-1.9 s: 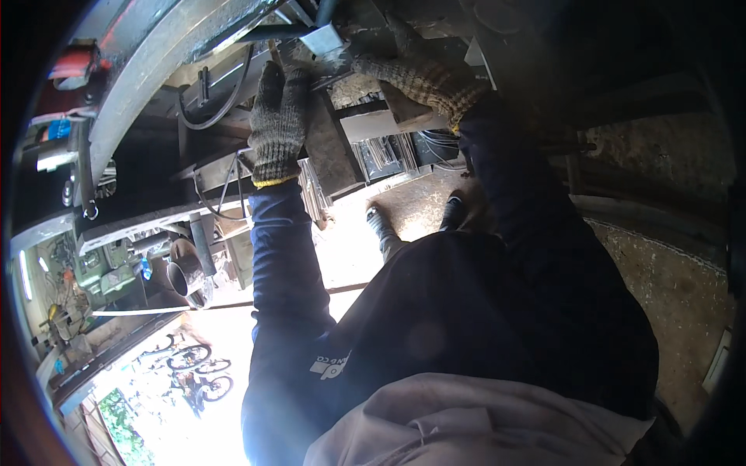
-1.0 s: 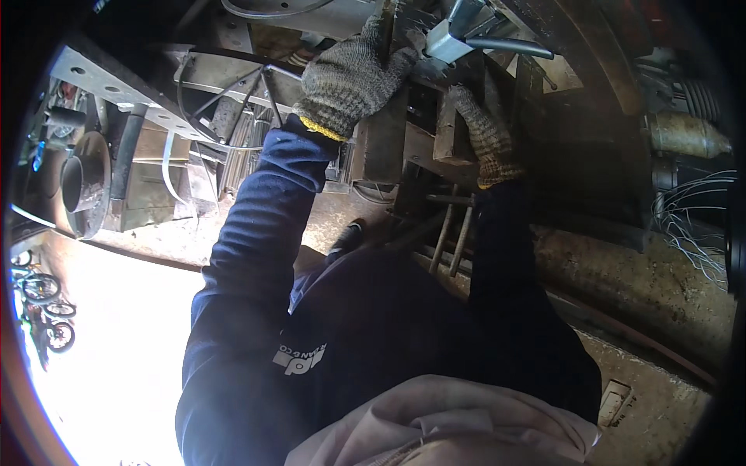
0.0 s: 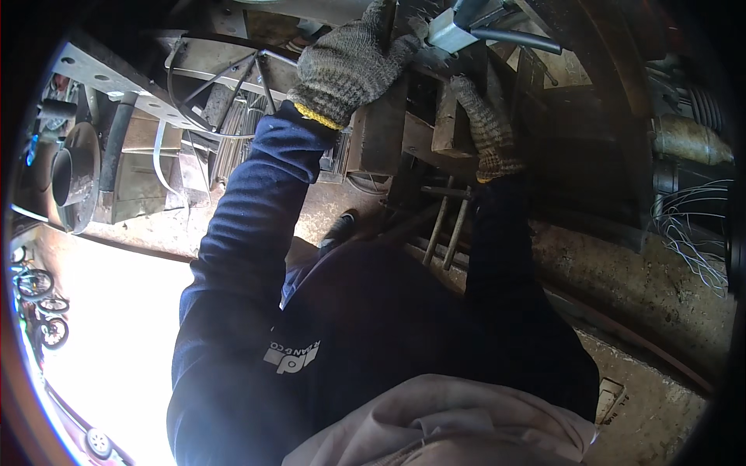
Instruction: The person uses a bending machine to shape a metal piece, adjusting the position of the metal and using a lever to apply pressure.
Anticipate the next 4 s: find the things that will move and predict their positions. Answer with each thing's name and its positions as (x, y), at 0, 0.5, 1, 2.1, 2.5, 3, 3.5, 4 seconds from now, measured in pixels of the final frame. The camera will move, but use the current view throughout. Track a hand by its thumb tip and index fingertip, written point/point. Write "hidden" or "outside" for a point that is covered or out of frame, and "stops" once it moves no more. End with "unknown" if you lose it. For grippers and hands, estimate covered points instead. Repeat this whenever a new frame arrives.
dark flat steel plate: (439, 52) (438, 53) (440, 54) (441, 56) (456, 56) (449, 56) (448, 53) (444, 50)
left hand: (417, 47)/(392, 1) (417, 47)/(391, 3) (415, 39)/(395, 2) (415, 37)/outside (432, 28)/outside (461, 5)/outside (464, 10)/outside (427, 2)/outside
right hand: (461, 86)/(475, 63) (460, 86)/(476, 61) (461, 86)/(477, 63) (463, 82)/(480, 59) (517, 76)/(539, 66) (514, 45)/(512, 40) (512, 39)/(513, 35) (503, 54)/(509, 38)

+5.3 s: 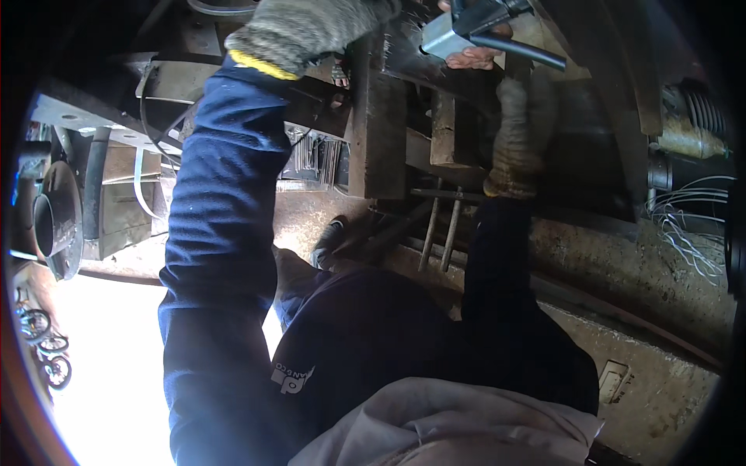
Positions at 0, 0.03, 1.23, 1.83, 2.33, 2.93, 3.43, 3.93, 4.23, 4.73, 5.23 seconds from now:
left hand: (397, 5)/outside (399, 1)/outside (486, 23)/(479, 15) (495, 20)/(487, 13) (489, 18)/(491, 6) (485, 18)/(488, 8) (482, 15)/(472, 16) (486, 16)/(481, 13) (478, 20)/(476, 10) (487, 17)/(486, 11) (430, 25)/(442, 17)
right hand: (501, 83)/(518, 61) (514, 82)/(527, 63) (529, 51)/(523, 54) (526, 48)/(523, 48) (524, 47)/(518, 51) (526, 49)/(511, 49) (521, 44)/(521, 42) (521, 45)/(527, 40) (523, 45)/(537, 34) (520, 45)/(534, 36) (522, 76)/(519, 58)

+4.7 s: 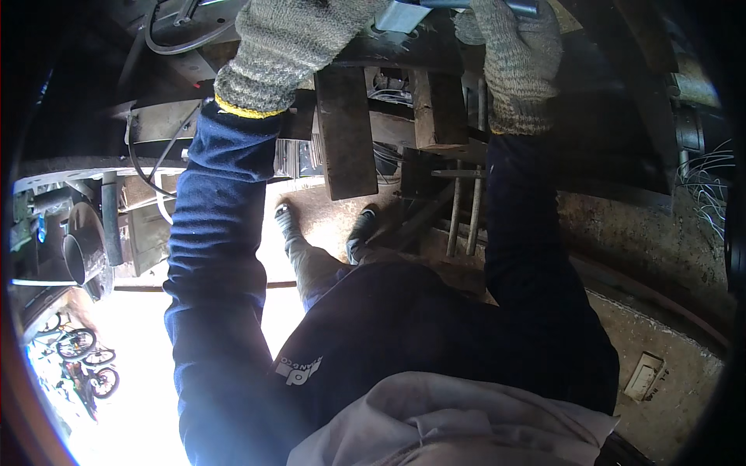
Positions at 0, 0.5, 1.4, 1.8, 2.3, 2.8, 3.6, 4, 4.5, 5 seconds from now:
left hand: outside (356, 2)/outside (330, 24)/(306, 23) (281, 35)/(303, 21) outside outside outside outside outside (339, 9)/outside
right hand: outside (494, 28)/(490, 9) (447, 62)/(455, 44) (477, 31)/(482, 13) (504, 39)/(507, 17) outside outside outside (483, 31)/(489, 12) (472, 57)/(477, 38)

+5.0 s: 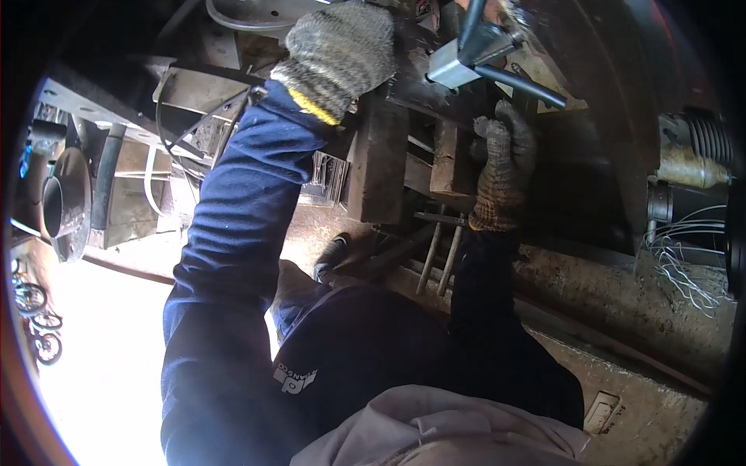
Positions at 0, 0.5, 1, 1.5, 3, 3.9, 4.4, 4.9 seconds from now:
dark flat steel plate: (441, 86) (440, 85) (440, 86) (430, 82) (414, 76) stops
left hand: (395, 47)/(387, 22) (386, 43)/(374, 32) (387, 47)/(378, 32) (374, 49)/(358, 34) (385, 80)/(374, 51) (389, 82)/(377, 54) (394, 81)/(379, 53) (397, 83)/(382, 57)
right hand: (493, 122)/(498, 105) (484, 119)/(488, 105) (475, 119)/(485, 104) (461, 121)/(479, 100) (425, 127)/(438, 101) (431, 121)/(450, 95) (432, 116)/(447, 94) (435, 116)/(443, 92)

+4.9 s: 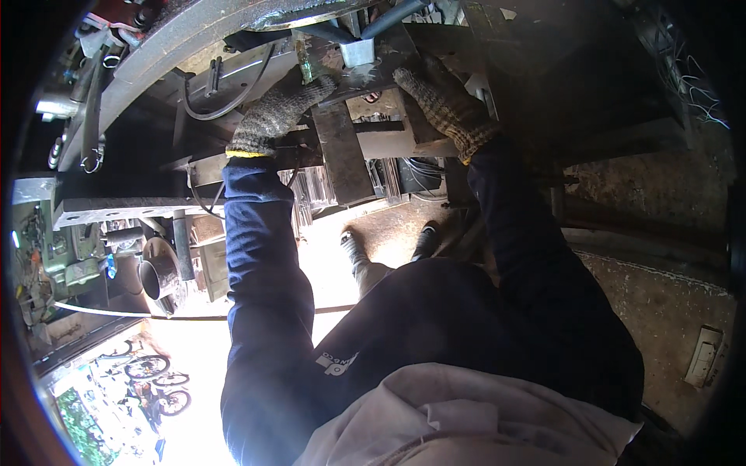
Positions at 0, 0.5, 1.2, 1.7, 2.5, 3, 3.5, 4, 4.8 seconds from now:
right hand: (404, 86)/(400, 61) (411, 57)/(435, 23) (409, 78)/(418, 47) stops

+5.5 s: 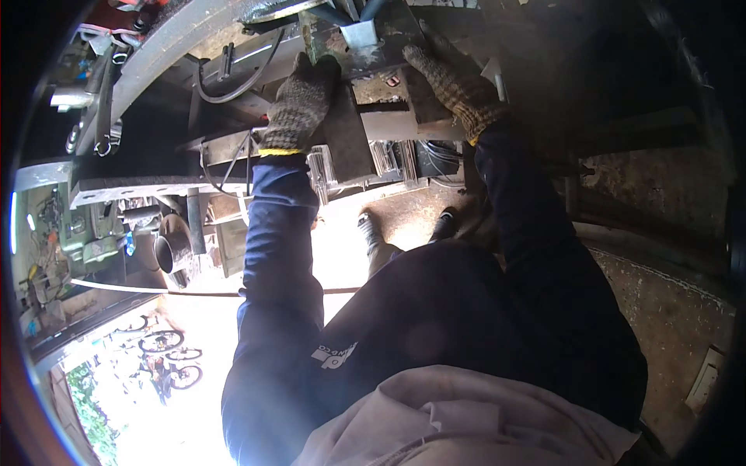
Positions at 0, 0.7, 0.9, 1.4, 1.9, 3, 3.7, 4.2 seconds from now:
dark flat steel plate: (362, 49) (353, 54) (366, 50) (380, 43) (400, 32) (377, 46) (373, 44) (400, 32)
left hand: (333, 77)/(334, 62) (315, 60)/(301, 53) (330, 56)/(309, 50) (333, 52)/(317, 48) (338, 53)/(324, 50) (331, 59)/(312, 52) (328, 58)/(308, 51) (342, 51)/(326, 42)
right hand: (408, 62)/(414, 31) (410, 51)/(412, 40) (421, 49)/(420, 36) (451, 44)/(442, 36) (470, 43)/(466, 36) (438, 57)/(430, 39) (437, 61)/(427, 41) (459, 45)/(455, 33)

